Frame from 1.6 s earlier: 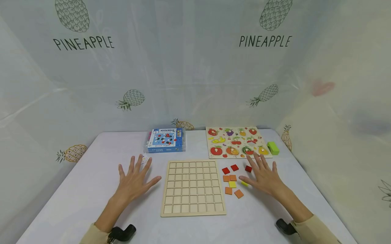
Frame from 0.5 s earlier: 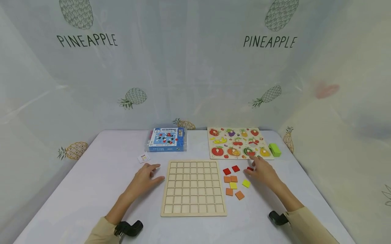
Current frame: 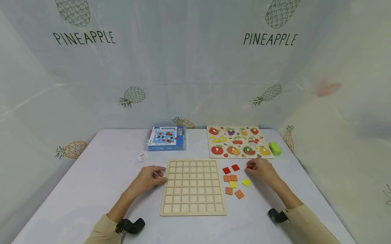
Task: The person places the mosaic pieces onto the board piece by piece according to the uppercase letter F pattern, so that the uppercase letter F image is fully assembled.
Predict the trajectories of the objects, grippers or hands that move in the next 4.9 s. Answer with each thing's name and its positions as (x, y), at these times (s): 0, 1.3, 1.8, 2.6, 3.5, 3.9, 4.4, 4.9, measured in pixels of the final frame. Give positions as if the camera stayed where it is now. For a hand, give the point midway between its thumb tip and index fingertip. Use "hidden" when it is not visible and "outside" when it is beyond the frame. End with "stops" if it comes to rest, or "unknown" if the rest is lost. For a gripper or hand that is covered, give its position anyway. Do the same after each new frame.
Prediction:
red square tile: (249, 167) (247, 168) (237, 163) (214, 166) (201, 168) stops
right hand: (249, 170) (249, 172) (237, 166) (213, 169) (200, 170) (199, 170) (205, 169) (222, 171)

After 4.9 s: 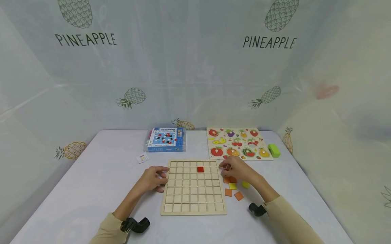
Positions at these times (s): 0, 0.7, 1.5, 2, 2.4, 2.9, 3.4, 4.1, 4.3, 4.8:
red square tile: hidden (236, 168) (237, 169) (233, 168) (227, 166) (216, 167) (204, 169) (195, 169) stops
right hand: (222, 172) (235, 172) (239, 172) (235, 171) (229, 170) (217, 171) (205, 173) (195, 171) stops

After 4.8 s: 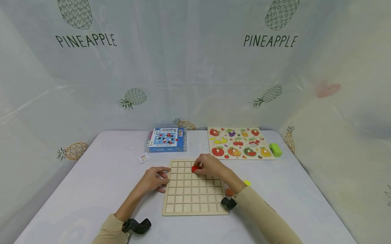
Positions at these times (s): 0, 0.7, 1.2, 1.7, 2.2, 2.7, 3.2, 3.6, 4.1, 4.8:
red square tile: (227, 172) (227, 172) (227, 172) (227, 172) (227, 172) (227, 172) (227, 171) (224, 171) (212, 170) (197, 169)
right hand: (195, 172) (197, 170) (215, 169) (228, 174) (229, 174) (229, 174) (230, 174) (226, 173) (215, 172) (197, 172)

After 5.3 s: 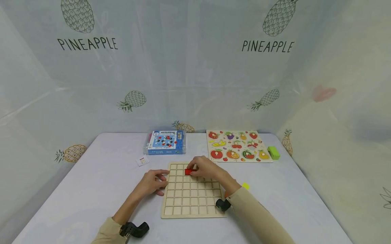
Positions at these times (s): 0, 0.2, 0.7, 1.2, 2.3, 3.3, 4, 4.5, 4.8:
right hand: (189, 174) (188, 174) (187, 174) (190, 171) (231, 183) (236, 185) (235, 186) (235, 184) (230, 183)

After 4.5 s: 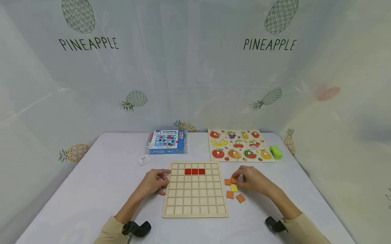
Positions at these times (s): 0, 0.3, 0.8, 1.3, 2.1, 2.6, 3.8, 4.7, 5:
orange square tile: (234, 180) (230, 178) (215, 178) (199, 179) (190, 178) stops
right hand: (237, 184) (232, 182) (216, 182) (199, 182) (190, 181) (187, 180) (219, 182) (230, 186) (229, 185)

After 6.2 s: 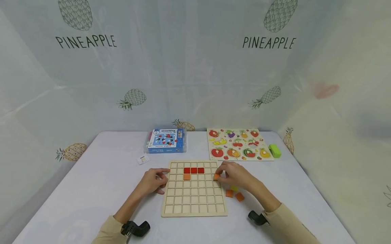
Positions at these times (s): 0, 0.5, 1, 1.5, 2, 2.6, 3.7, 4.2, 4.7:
orange square tile: (217, 177) (202, 178) (190, 182) (187, 183) stops
right hand: (218, 180) (203, 181) (190, 184) (186, 186) (186, 186) (208, 180) (230, 197) (230, 198) (226, 194)

